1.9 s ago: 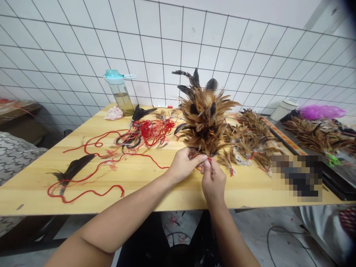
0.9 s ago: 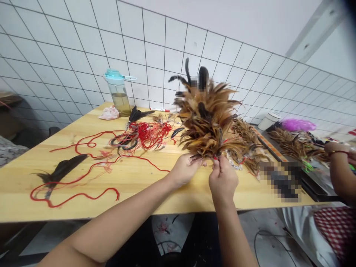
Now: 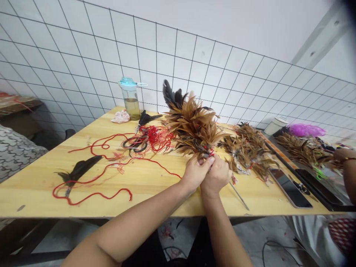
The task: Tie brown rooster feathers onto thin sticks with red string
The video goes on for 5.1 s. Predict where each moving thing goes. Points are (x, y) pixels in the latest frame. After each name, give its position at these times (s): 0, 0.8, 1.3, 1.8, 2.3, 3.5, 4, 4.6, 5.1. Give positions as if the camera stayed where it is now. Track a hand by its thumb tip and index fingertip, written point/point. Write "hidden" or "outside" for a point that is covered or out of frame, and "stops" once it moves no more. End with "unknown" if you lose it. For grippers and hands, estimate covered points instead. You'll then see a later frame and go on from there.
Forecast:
brown and black feather duster on a stick: (195, 128) (198, 133) (202, 135) (204, 134) (203, 131) (224, 126) (211, 131) (195, 131) (200, 128)
long red string: (120, 164) (122, 164) (124, 164) (124, 164) (125, 163) (125, 163) (128, 163) (122, 163) (123, 163)
left hand: (214, 158)/(213, 156) (208, 157)/(203, 166) (209, 160)/(205, 167) unknown
right hand: (211, 158)/(213, 155) (199, 174)/(199, 164) (215, 167)/(207, 170) (217, 168)/(213, 182) (215, 169)/(215, 179) (228, 158)/(225, 168) (220, 161)/(216, 165) (208, 163)/(208, 161) (208, 163)/(210, 157)

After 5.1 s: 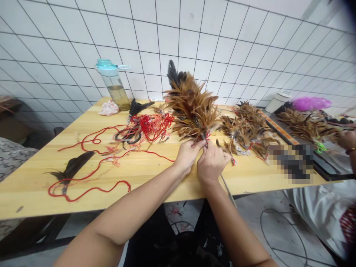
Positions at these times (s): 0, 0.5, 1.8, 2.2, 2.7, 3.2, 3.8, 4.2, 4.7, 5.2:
brown and black feather duster on a stick: (194, 111) (197, 111) (206, 116) (211, 114) (213, 118) (217, 130) (207, 123) (201, 121) (199, 116) (193, 117)
long red string: (116, 156) (116, 156) hidden (119, 156) (123, 159) (117, 158) stops
small bundle of brown feathers: (227, 149) (227, 149) (227, 149) (227, 149) (227, 149) (232, 154) (204, 142) (199, 143) stops
right hand: (205, 147)/(207, 141) (198, 158)/(200, 143) (211, 144)/(210, 152) (213, 143)/(213, 151) (213, 145)/(212, 151) (222, 126)/(222, 133) (206, 148)/(205, 150) (204, 149)/(206, 154) (207, 147)/(205, 154) (202, 150)/(203, 159)

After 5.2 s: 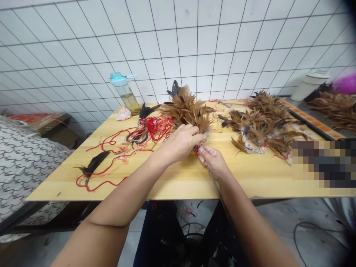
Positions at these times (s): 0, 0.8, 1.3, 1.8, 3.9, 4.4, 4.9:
brown and black feather duster on a stick: (188, 113) (208, 108) (195, 114) (190, 114) (222, 158) outside (236, 72)
long red string: (123, 156) (122, 155) (122, 156) (121, 156) hidden (183, 137) (190, 141)
left hand: (200, 142)/(200, 143) (205, 154)/(208, 147) (196, 147)/(196, 150) (196, 148)/(199, 152) unknown
right hand: (198, 148)/(202, 157) (211, 143)/(215, 153) (201, 144)/(205, 154) (200, 146)/(200, 153) (261, 181)/(260, 184) (326, 152)/(305, 162) (230, 161)/(243, 177)

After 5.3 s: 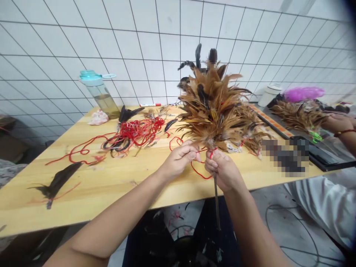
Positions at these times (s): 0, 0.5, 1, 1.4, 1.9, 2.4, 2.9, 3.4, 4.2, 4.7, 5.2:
brown and black feather duster on a stick: (212, 110) (202, 109) (191, 111) (184, 112) (179, 117) (177, 111) (180, 118) (180, 116) (176, 114) (183, 118) (192, 114)
long red string: (186, 152) (186, 159) (190, 166) (185, 166) (183, 167) (182, 165) (184, 164) (183, 164) (185, 166) (188, 169) (187, 164)
left hand: (197, 152)/(198, 160) (183, 141)/(175, 146) (193, 144)/(189, 150) (195, 150)/(196, 149) (195, 149)/(196, 147) (186, 144)/(187, 148) (193, 148)/(192, 147) (193, 147)/(192, 146) (193, 151)/(194, 145) (195, 157)/(197, 154) (192, 149)/(193, 143)
right hand: (211, 147)/(212, 157) (205, 152)/(207, 166) unknown

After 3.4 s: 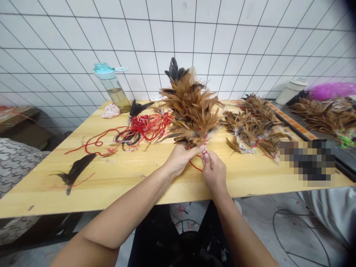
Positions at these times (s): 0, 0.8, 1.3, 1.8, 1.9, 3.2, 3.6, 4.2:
brown and black feather duster on a stick: (192, 113) (189, 110) (196, 115) (207, 111) (209, 110) (210, 109) (202, 116) (195, 115)
long red string: (192, 162) (195, 165) (198, 168) (197, 163) (196, 161) (192, 161) stops
small bundle of brown feathers: (240, 146) (240, 146) (240, 146) (240, 146) (240, 146) (237, 121) (198, 139) (196, 143)
left hand: (205, 146)/(204, 145) (206, 150)/(206, 144) (207, 157)/(209, 153) (205, 149)/(205, 142) (201, 145)/(199, 141) (237, 127)/(244, 126) (199, 137)/(204, 140) (192, 139)/(201, 144)
right hand: (206, 154)/(200, 158) (206, 150)/(206, 161) (206, 153)/(212, 168) (209, 146)/(209, 153) (211, 145)/(211, 152) (209, 140)/(205, 146) (204, 141)/(204, 150) (206, 140)/(199, 153)

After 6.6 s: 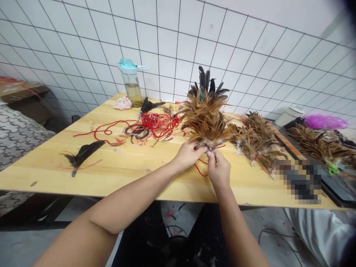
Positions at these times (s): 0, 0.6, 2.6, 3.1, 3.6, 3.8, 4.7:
brown and black feather duster on a stick: (206, 119) (205, 129) (332, 81) (207, 83) (189, 108) (197, 106) (203, 103)
long red string: hidden (205, 170) hidden (159, 144) (153, 143) (151, 143) (157, 141)
right hand: (209, 153)/(208, 158) (224, 156)/(226, 159) (294, 127)/(290, 139) (212, 125)/(214, 135) (204, 130)/(203, 143) (207, 130)/(204, 143) (209, 128)/(208, 140)

